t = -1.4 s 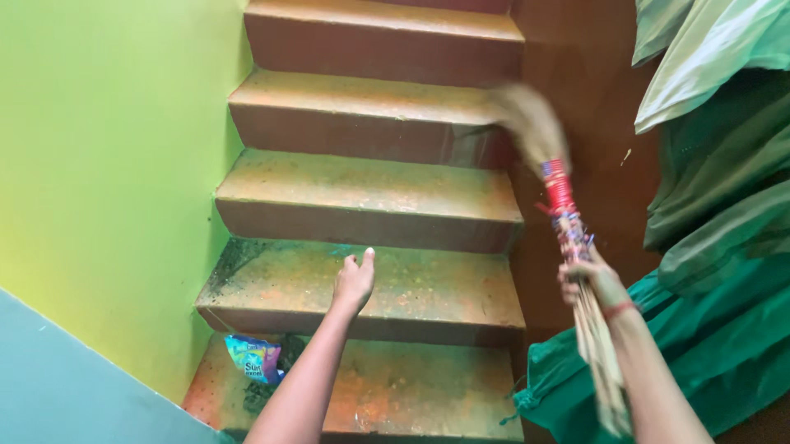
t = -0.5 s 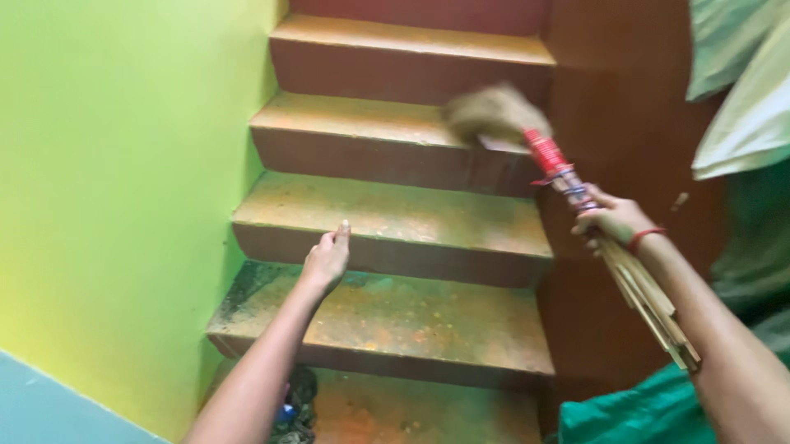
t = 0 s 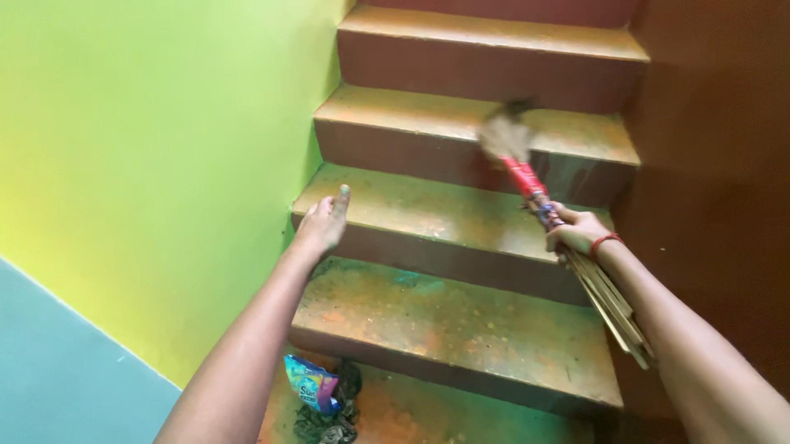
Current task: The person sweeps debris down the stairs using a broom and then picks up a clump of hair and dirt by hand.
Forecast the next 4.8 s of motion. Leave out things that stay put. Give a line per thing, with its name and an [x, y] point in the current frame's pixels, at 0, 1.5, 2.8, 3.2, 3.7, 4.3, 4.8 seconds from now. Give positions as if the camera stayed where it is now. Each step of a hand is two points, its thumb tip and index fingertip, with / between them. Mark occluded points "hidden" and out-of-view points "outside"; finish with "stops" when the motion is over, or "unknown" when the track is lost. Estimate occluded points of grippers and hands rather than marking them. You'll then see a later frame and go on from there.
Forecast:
grass broom with red wrapped handle: [533, 191] [319, 167] [399, 204] [374, 191] [319, 248] [422, 289] [617, 284]
left hand: [345, 189]/[332, 200] [250, 220]/[237, 195] [248, 233]/[230, 220] [368, 264]/[341, 289] [272, 308]/[276, 306] [378, 338]/[372, 363] [570, 360]/[562, 379]
right hand: [548, 243]/[544, 201] [327, 210]/[328, 188] [339, 239]/[382, 235] [377, 256]/[362, 254] [288, 299]/[315, 278] [379, 327]/[406, 312] [575, 324]/[581, 323]

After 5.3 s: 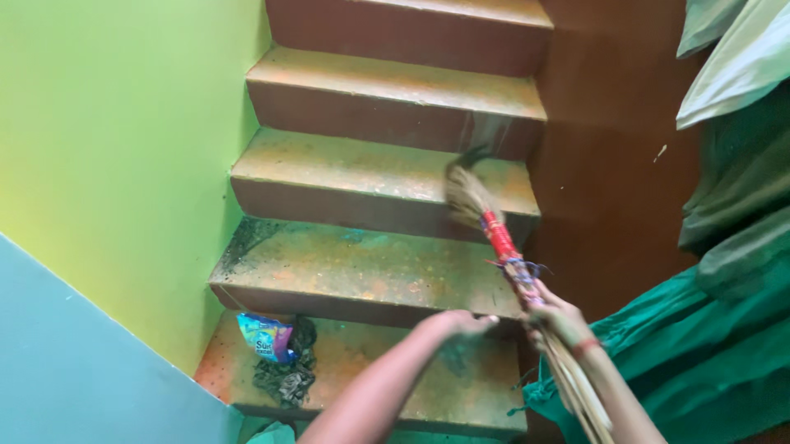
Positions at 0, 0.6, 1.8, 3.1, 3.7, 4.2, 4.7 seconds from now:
grass broom with red wrapped handle: [505, 247] [490, 254] [391, 200] [202, 68] [187, 94] outside [196, 143]
left hand: [496, 308]/[472, 322] [443, 276]/[420, 289] [397, 221]/[410, 254] [222, 115]/[235, 131] [193, 113]/[209, 131] [173, 59]/[166, 89] [173, 97]/[195, 116]
right hand: [535, 317]/[538, 284] [540, 344]/[532, 292] [414, 228]/[406, 219] [216, 130]/[211, 122] [183, 137]/[185, 131] [179, 99]/[186, 72] [199, 145]/[201, 157]

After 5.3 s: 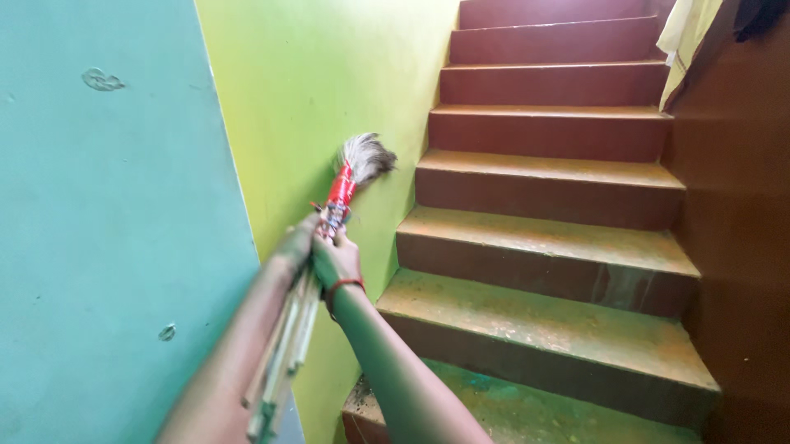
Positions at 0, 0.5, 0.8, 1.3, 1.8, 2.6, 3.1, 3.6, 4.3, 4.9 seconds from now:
grass broom with red wrapped handle: [338, 201] [354, 196] [276, 134] [357, 326] [322, 155] [414, 358] [615, 407] [524, 425] outside outside
left hand: [320, 214]/[334, 228] [344, 251]/[332, 256] [299, 222]/[298, 222] [354, 335]/[362, 349] [344, 221]/[320, 229] [424, 394]/[426, 399] outside outside outside outside
right hand: [315, 233]/[318, 227] [322, 233]/[328, 218] [274, 202]/[298, 124] [341, 337]/[351, 317] [332, 233]/[349, 222] [424, 387]/[413, 410] outside outside outside outside

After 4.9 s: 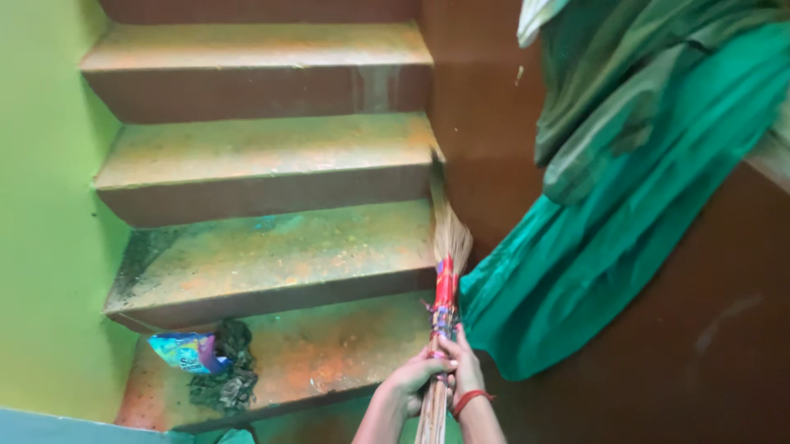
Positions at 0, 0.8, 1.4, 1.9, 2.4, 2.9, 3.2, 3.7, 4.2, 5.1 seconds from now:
grass broom with red wrapped handle: [444, 296] [243, 340] [443, 319] [369, 333] [270, 341] [423, 286] [422, 325] [325, 317] [241, 349] [350, 335]
left hand: [453, 361]/[447, 347] [255, 375]/[277, 379] [435, 357]/[443, 365] [364, 376]/[376, 377] [281, 385]/[295, 382] [413, 350]/[419, 343] [418, 364]/[424, 365] [321, 359]/[337, 360] [273, 385]/[282, 376] [340, 380]/[351, 379]
right hand: [445, 337]/[459, 322] [260, 369]/[262, 347] [440, 355]/[448, 343] [366, 365]/[368, 359] [276, 378]/[273, 374] [418, 344]/[429, 324] [417, 357]/[426, 347] [326, 353]/[325, 339] [273, 387]/[271, 366] [343, 369]/[354, 352]

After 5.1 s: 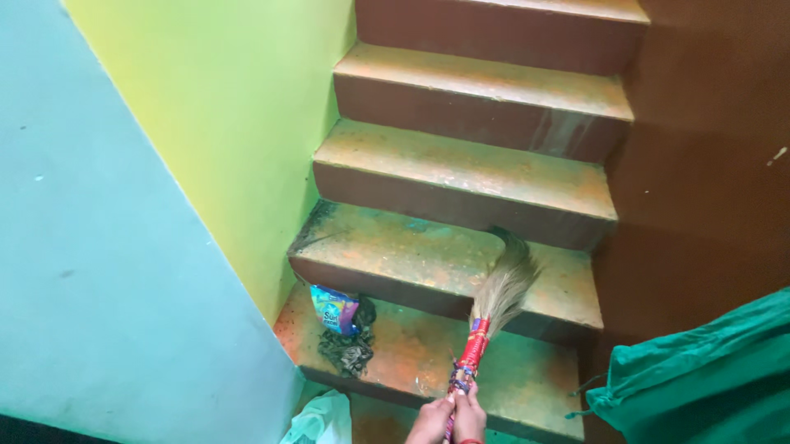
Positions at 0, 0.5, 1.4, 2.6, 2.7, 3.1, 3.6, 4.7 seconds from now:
grass broom with red wrapped handle: [472, 353] [393, 324] [303, 312] [304, 314] [322, 307] [415, 315] [313, 299] [299, 317]
left hand: [455, 390]/[462, 395] [393, 365]/[406, 366] [311, 356]/[321, 359] [301, 363]/[311, 373] [320, 354]/[329, 365] [397, 360]/[405, 373] [280, 370]/[294, 360] [304, 366]/[306, 358]
right hand: [458, 382]/[468, 371] [396, 359]/[398, 343] [319, 354]/[313, 363] [310, 357]/[305, 372] [327, 351]/[323, 369] [409, 357]/[404, 375] [299, 363]/[290, 380] [311, 355]/[308, 369]

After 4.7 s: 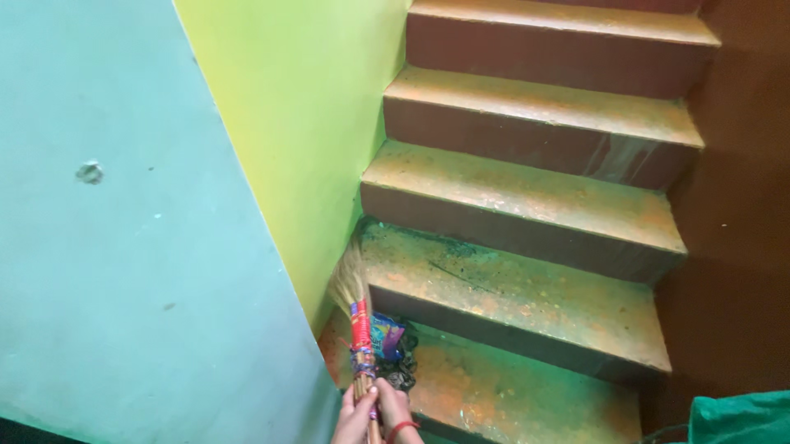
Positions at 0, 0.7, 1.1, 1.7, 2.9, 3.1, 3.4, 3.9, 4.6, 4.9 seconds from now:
grass broom with red wrapped handle: [362, 333] [377, 303] [368, 284] [407, 279] [392, 283] [371, 276] [358, 263] [384, 291] [394, 275] [402, 283]
left hand: [367, 384]/[367, 375] [371, 343]/[368, 355] [327, 321]/[313, 327] [390, 275]/[405, 287] [346, 296]/[351, 308] [333, 299]/[329, 304] [336, 299]/[338, 305] [338, 310]/[341, 319] [357, 285]/[363, 304] [348, 291]/[350, 309]
right hand: [375, 373]/[371, 388] [364, 337]/[363, 321] [365, 344]/[374, 315] [404, 305]/[402, 297] [365, 310]/[378, 298] [362, 316]/[372, 294] [355, 320]/[368, 296] [379, 329]/[391, 305] [363, 319]/[365, 327] [392, 309]/[391, 319]

